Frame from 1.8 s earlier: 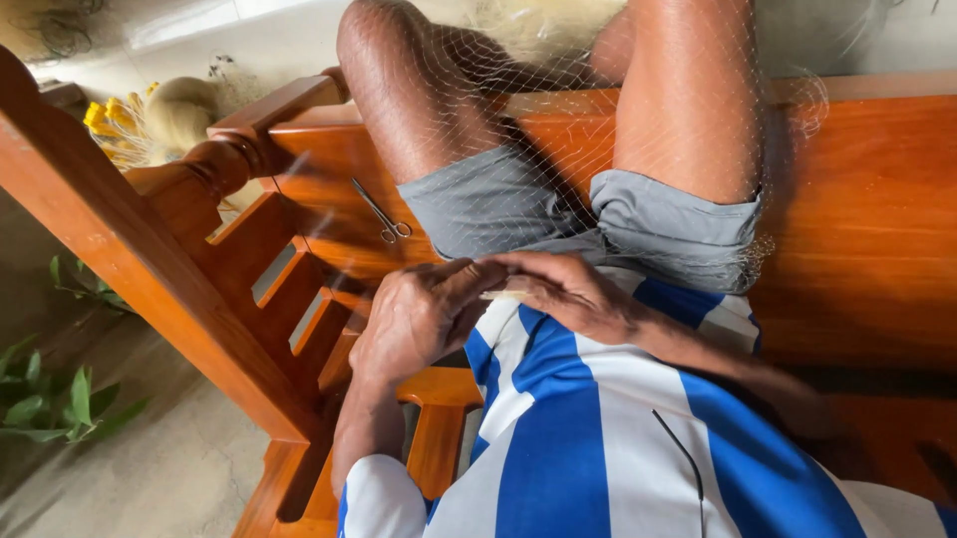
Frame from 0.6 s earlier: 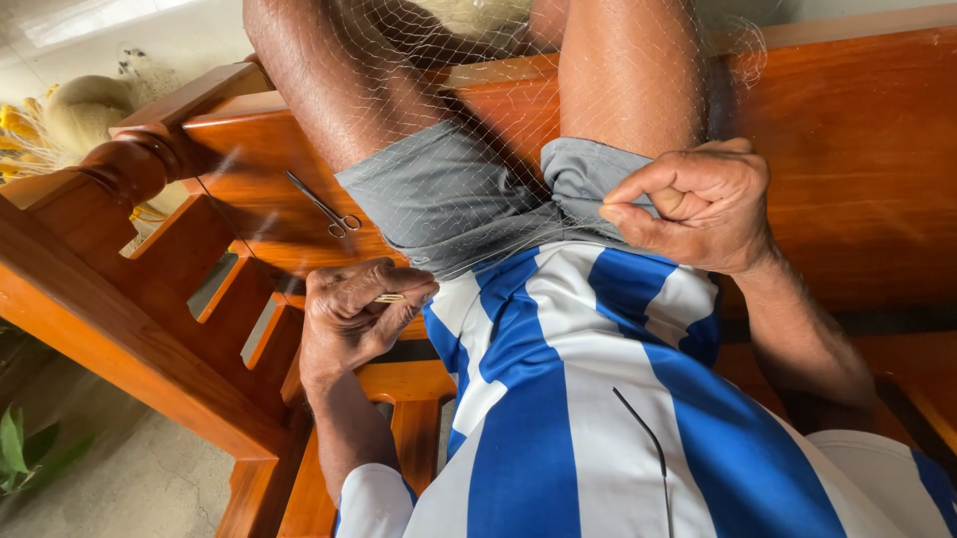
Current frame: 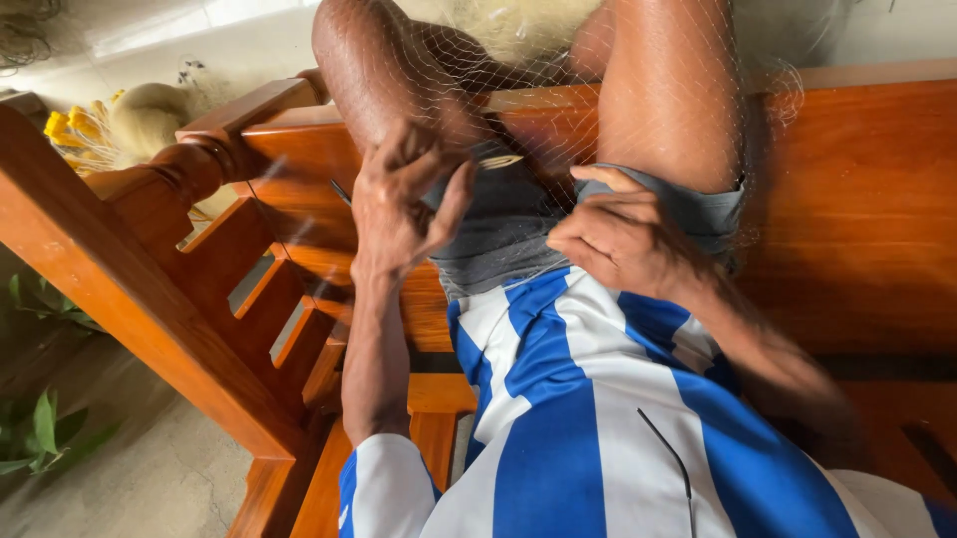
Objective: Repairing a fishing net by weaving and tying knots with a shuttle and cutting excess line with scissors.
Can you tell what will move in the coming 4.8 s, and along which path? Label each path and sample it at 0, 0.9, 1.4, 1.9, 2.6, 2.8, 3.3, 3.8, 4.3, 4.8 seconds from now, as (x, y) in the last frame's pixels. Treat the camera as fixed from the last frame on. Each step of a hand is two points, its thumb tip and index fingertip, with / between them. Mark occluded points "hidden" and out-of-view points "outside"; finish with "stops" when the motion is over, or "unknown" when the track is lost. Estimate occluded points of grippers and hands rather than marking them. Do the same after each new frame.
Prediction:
wooden netting shuttle: (490, 161) (550, 146) (587, 136) (670, 225) (558, 225) (565, 213) (597, 248) (553, 262) (562, 193) (570, 239)
clear nylon fishing net: (546, 120) (564, 113) (600, 102) (559, 88) (557, 121) (559, 116) (561, 118) (551, 113) (557, 109) (559, 111)
left hand: (466, 167)/(463, 163) (539, 111)/(516, 118) (561, 116)/(575, 114) (663, 221)/(672, 194) (557, 231)/(562, 221) (574, 218)/(574, 200) (595, 274)/(613, 270) (567, 206)/(579, 196) (573, 200)/(555, 166) (576, 263)/(580, 259)
right hand: (556, 228)/(567, 242) (570, 217)/(578, 234) (570, 231)/(580, 242) (587, 231)/(577, 224) (585, 191)/(589, 200) (587, 207)/(589, 213) (591, 172)/(596, 194) (607, 183)/(603, 190) (610, 188)/(602, 192) (596, 186)/(600, 197)

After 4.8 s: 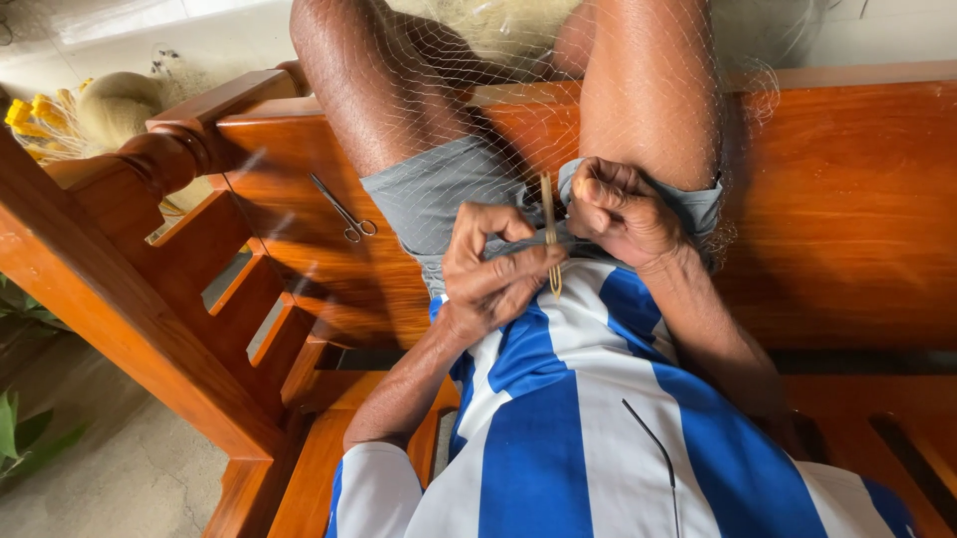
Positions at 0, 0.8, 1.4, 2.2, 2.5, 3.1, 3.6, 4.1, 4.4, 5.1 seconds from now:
wooden netting shuttle: (550, 235) (545, 187) (536, 197) (525, 209) (526, 209) (496, 272) (474, 317) (575, 359) (598, 365) (543, 288)
clear nylon fishing net: (541, 108) (532, 104) (523, 120) (528, 123) (524, 124) (533, 119) (524, 120) (527, 128) (523, 131) (551, 144)
left hand: (557, 258)/(561, 255) (578, 203)/(586, 145) (576, 214)/(583, 205) (575, 204)/(569, 217) (570, 200)/(564, 215) (399, 266)/(440, 203) (517, 294)/(528, 284) (596, 328)/(612, 319) (612, 337)/(636, 323) (579, 277)/(576, 225)
right hand: (578, 183)/(582, 194) (596, 188)/(599, 195) (598, 205)/(600, 169) (590, 202)/(597, 188) (585, 197)/(592, 190) (554, 149)/(559, 155) (569, 140)/(577, 150) (587, 136)/(603, 151) (573, 140)/(595, 154) (647, 281)/(630, 305)

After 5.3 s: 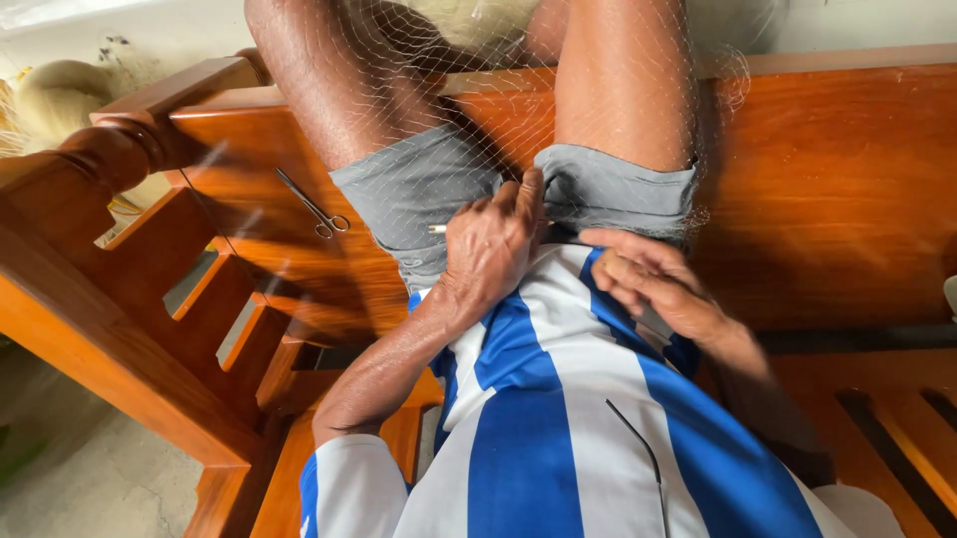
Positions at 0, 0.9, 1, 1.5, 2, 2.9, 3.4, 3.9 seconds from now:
wooden netting shuttle: (446, 229) (399, 261) (393, 266) (359, 289) (473, 355) (512, 213) (532, 137) (544, 126)
clear nylon fishing net: (523, 127) (523, 113) (520, 116) (524, 111) (522, 113) (507, 109) (520, 107) (528, 105)
left hand: (534, 214)/(537, 170) (484, 237)/(490, 224) (454, 238)/(456, 223) (408, 249)/(419, 251) (506, 322)/(507, 327) (640, 201)/(654, 109) (503, 140)/(525, 119) (516, 123)/(541, 113)
right hand: (615, 266)/(584, 241) (590, 112)/(571, 115) (578, 113)/(567, 125) (577, 113)/(560, 112) (564, 140)/(550, 124) (571, 158)/(572, 160) (577, 138)/(574, 146) (574, 142)/(570, 147)

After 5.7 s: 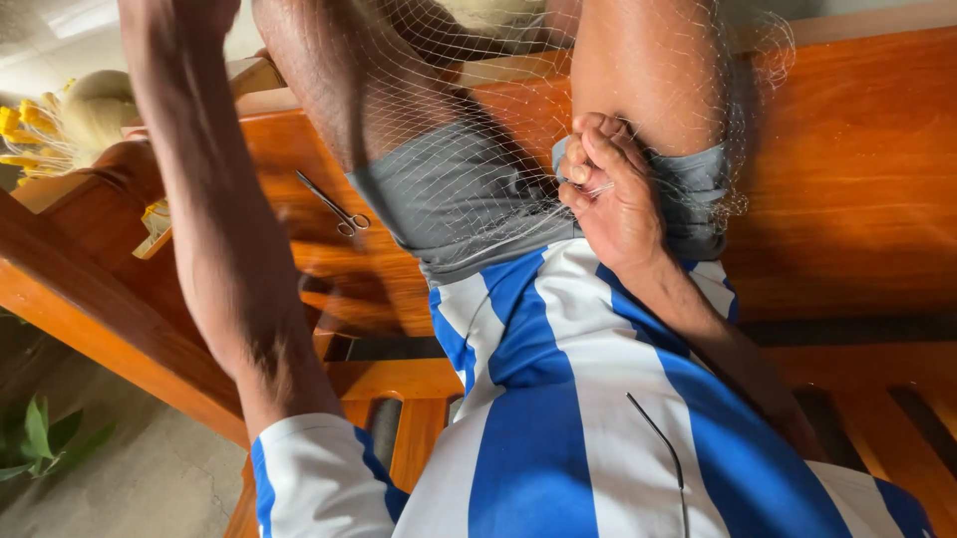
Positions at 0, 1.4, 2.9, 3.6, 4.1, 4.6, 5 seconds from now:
wooden netting shuttle: hidden (553, 304) (579, 111) (352, 90) (389, 148) (655, 234) (631, 255)
clear nylon fishing net: (526, 117) (515, 118) (524, 70) (515, 115) stops
right hand: (590, 132)/(581, 125) (565, 146)/(553, 121) (551, 153)/(568, 115) (550, 152)/(564, 114) (564, 142)/(565, 112) (621, 114)/(565, 113) (641, 111)/(561, 116)

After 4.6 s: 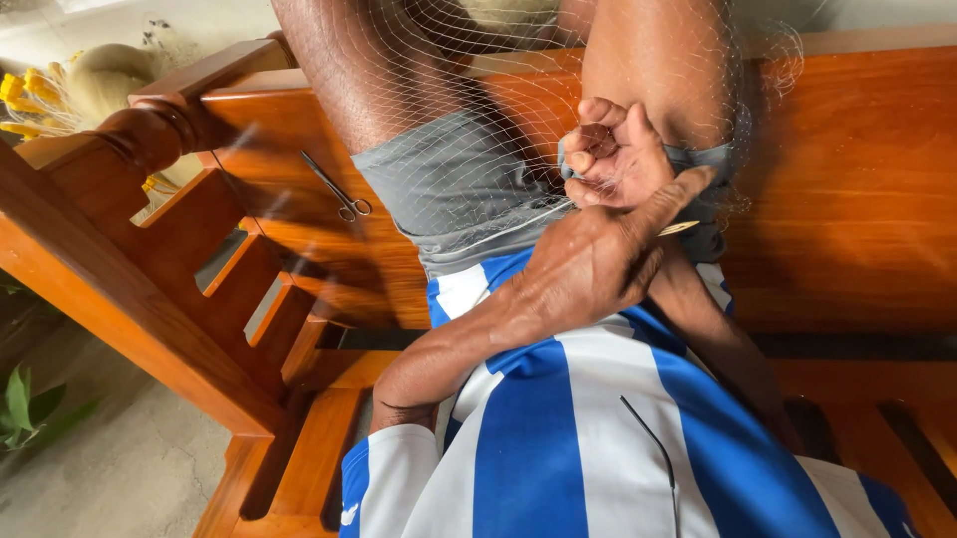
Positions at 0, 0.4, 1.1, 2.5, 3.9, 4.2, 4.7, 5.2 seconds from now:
wooden netting shuttle: (671, 230) (644, 252) (654, 238) hidden (616, 4) outside (517, 205) (450, 338)
clear nylon fishing net: (531, 112) (533, 112) (529, 107) (476, 73) (541, 165) (541, 162) (534, 101) (535, 108)
left hand: (666, 245)/(689, 199) (617, 266)/(671, 200) (652, 256)/(663, 186) (638, 97)/(623, 88) (690, 22)/(608, 64) (710, 2)/(621, 51) (693, 223)/(676, 255) (475, 330)/(492, 311)
right hand: (641, 111)/(584, 108) (663, 107)/(581, 109) (605, 111)/(585, 117) (572, 133)/(566, 116) (557, 158)/(587, 95) (556, 160)/(585, 96) (571, 144)/(577, 100) (591, 108)/(571, 127)

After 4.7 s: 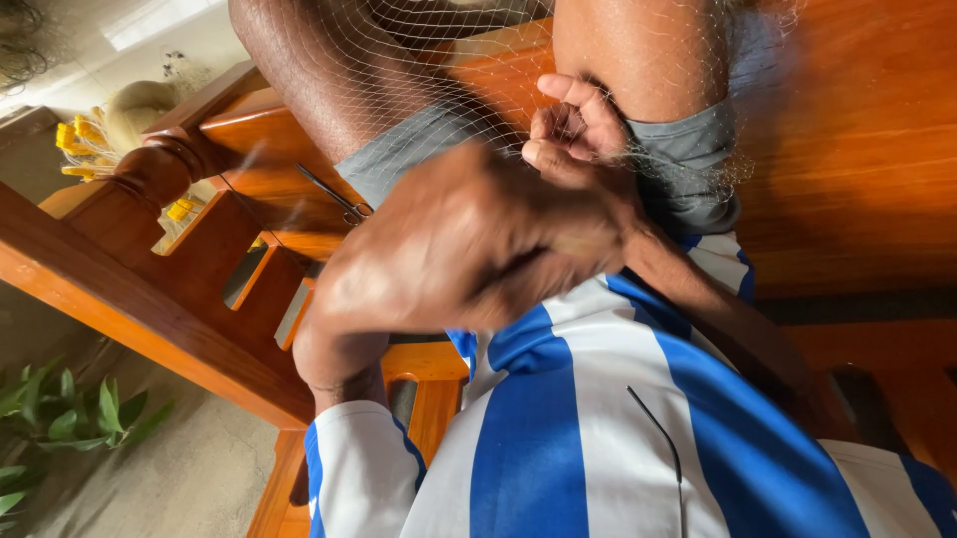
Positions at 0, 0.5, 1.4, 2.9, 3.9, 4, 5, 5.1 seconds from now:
wooden netting shuttle: (451, 221) (418, 349) (380, 380) (364, 130) (550, 133) (571, 136) hidden hidden
clear nylon fishing net: (501, 93) (492, 105) (488, 107) (501, 96) (499, 70) (502, 69) (500, 113) (497, 112)
left hand: (599, 236)/(600, 265) (441, 341)/(461, 318) (399, 359)/(438, 332) (442, 131)/(474, 110) (513, 145)/(523, 121) (527, 156)/(538, 119) (291, 10)/(276, 52) (264, 17)/(253, 57)
right hand: (542, 134)/(549, 84) (548, 98)/(533, 118) (540, 121)/(544, 133) (551, 115)/(557, 124) (544, 140)/(551, 120) (544, 140)/(548, 123) (567, 110)/(556, 80) (559, 113)/(556, 78)

